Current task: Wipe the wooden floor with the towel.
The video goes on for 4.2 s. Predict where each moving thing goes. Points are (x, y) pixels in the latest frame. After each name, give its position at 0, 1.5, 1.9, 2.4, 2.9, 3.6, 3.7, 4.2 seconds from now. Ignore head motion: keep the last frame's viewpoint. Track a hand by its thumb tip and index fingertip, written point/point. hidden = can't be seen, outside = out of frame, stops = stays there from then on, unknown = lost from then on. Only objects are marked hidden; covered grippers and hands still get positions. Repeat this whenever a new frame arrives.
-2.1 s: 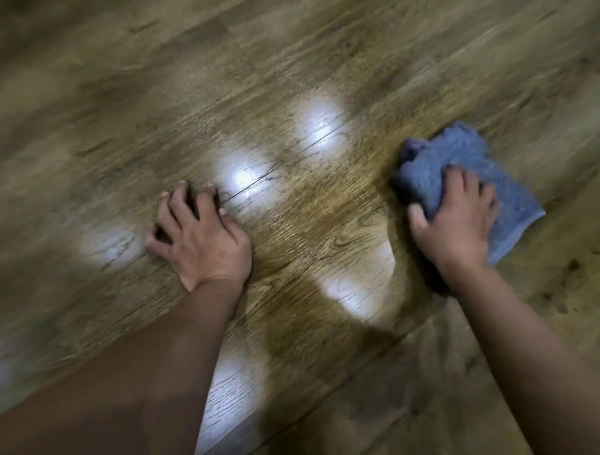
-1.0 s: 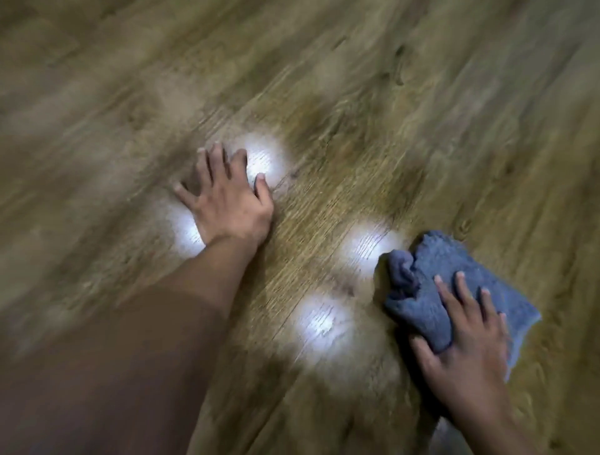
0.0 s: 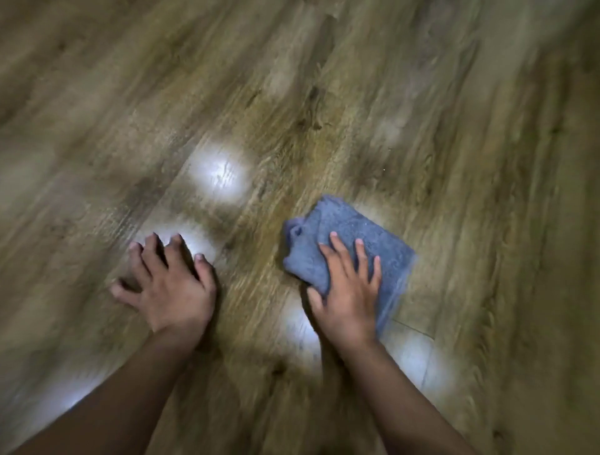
blue folded towel: (350, 260) (423, 200) (420, 184) (426, 167) (426, 166) (426, 122) (416, 156) (406, 107)
left hand: (198, 257)/(175, 248) (332, 197)/(312, 181) (330, 196)/(315, 182) (295, 122)/(279, 113) (286, 115)/(272, 99) stops
right hand: (317, 293)/(332, 250) (377, 216)/(389, 179) (373, 185)/(397, 154) (379, 165)/(403, 141) (378, 172)/(401, 146) (386, 146)/(398, 118) (374, 181)/(386, 147) (365, 116)/(380, 92)

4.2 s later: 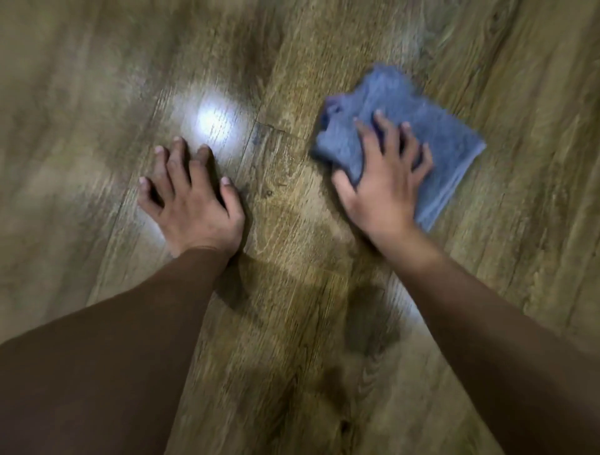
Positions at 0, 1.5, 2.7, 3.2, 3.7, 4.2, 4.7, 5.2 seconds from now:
blue folded towel: (397, 146) (363, 184) (344, 200) (326, 69) (406, 243) outside (554, 171) outside
left hand: (222, 180)/(197, 152) (222, 182)/(198, 152) (221, 182)/(197, 151) (223, 183)/(201, 153) (255, 177)/(224, 159) (455, 176)/(439, 137) stops
right hand: (336, 165)/(360, 117) (310, 230)/(321, 183) (300, 248)/(307, 203) (263, 100)/(279, 45) (358, 274)/(381, 231) (578, 255)/outside (496, 184)/(524, 145) (599, 164)/outside

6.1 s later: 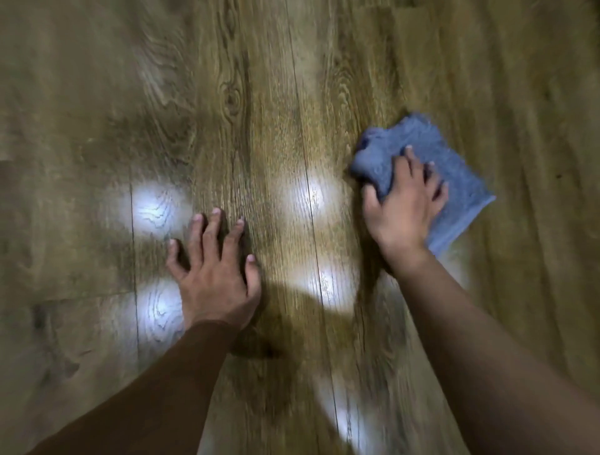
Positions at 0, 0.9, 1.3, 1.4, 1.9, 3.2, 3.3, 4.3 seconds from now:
blue folded towel: (422, 183) (423, 167) (351, 202) (351, 206) (356, 172) (337, 111) (325, 82) (304, 24)
left hand: (247, 257)/(232, 222) (248, 256)/(233, 223) (247, 256)/(233, 223) (247, 256)/(233, 223) (249, 257)/(233, 224) (184, 181)/(115, 106) (184, 181)/(115, 104) (181, 180)/(110, 105)
right hand: (368, 191)/(392, 165) (369, 177)/(392, 157) (298, 245)/(318, 200) (308, 250)/(311, 190) (307, 172)/(329, 129) (290, 105)/(316, 75) (270, 72)/(295, 42) (250, 51)/(264, 15)

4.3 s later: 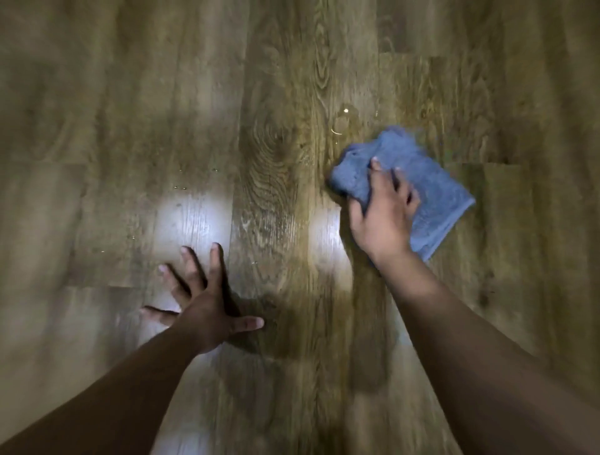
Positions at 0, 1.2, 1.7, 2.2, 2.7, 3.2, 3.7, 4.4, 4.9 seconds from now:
blue folded towel: (401, 192) (159, 163) (171, 239) (108, 178) (108, 245) (84, 216) (2, 131) (92, 213) (63, 203)
left hand: (268, 328)/(216, 246) (47, 288)/(27, 280) (40, 295)/(23, 287) (41, 295)/(25, 286) outside outside outside outside outside
right hand: (345, 206)/(362, 174) (103, 182)/(117, 146) (159, 285)/(146, 249) (68, 217)/(74, 184) (83, 294)/(85, 248) (55, 264)/(45, 217) outside (72, 249)/(67, 209) (36, 245)/(31, 204)

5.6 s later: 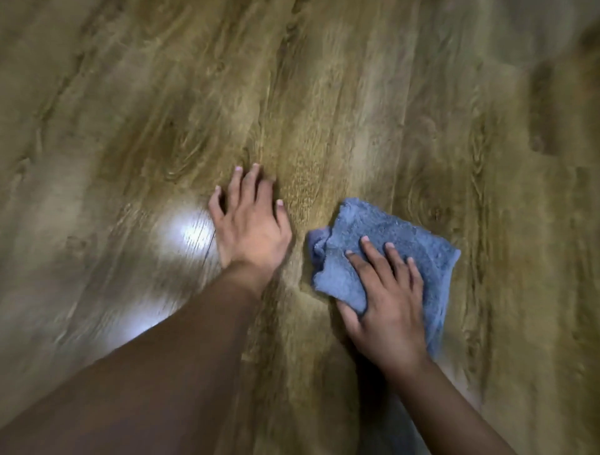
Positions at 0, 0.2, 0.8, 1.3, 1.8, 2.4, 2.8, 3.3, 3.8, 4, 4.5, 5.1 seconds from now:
blue folded towel: (385, 267) (384, 212) (349, 137) (446, 287) (598, 216) (586, 217) (499, 254) (507, 152) (491, 242) (486, 258) (532, 153) (479, 259)
left hand: (276, 205)/(267, 183) (276, 206)/(267, 183) (278, 207)/(266, 183) (312, 200)/(292, 184) (404, 174)/(388, 149) (407, 171)/(388, 146) (402, 172)/(387, 146) (401, 173)/(388, 147) (408, 172)/(389, 146) (406, 172)/(388, 147) stops
right hand: (339, 298)/(351, 252) (332, 226)/(349, 188) (303, 166)/(316, 130) (413, 321)/(417, 277) (553, 207)/(585, 193) (529, 221)/(553, 203) (447, 265)/(463, 233) (456, 155)/(477, 133) (433, 251)/(459, 217) (433, 270)/(456, 234) (481, 155)/(499, 137) (436, 287)/(446, 242)

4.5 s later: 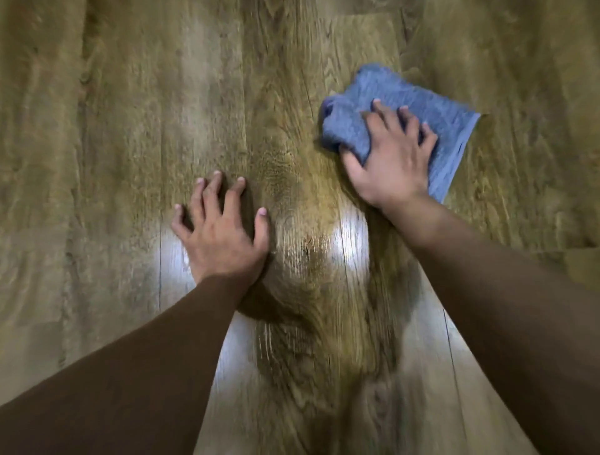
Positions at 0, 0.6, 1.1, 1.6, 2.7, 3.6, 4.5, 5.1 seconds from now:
blue folded towel: (401, 129) (367, 282) (380, 128) (355, 273) (346, 255) (354, 310) (354, 171) (322, 367)
left hand: (257, 210)/(237, 184) (256, 209)/(235, 183) (258, 209)/(235, 181) (249, 209)/(234, 183) (248, 210)/(234, 184) (249, 211)/(234, 184) (250, 212)/(236, 184) (240, 218)/(226, 178)
right hand: (345, 153)/(365, 119) (324, 332)/(326, 275) (328, 157)/(344, 122) (308, 321)/(314, 263) (302, 301)/(307, 247) (309, 367)/(312, 308) (308, 213)/(315, 162) (275, 418)/(276, 350)

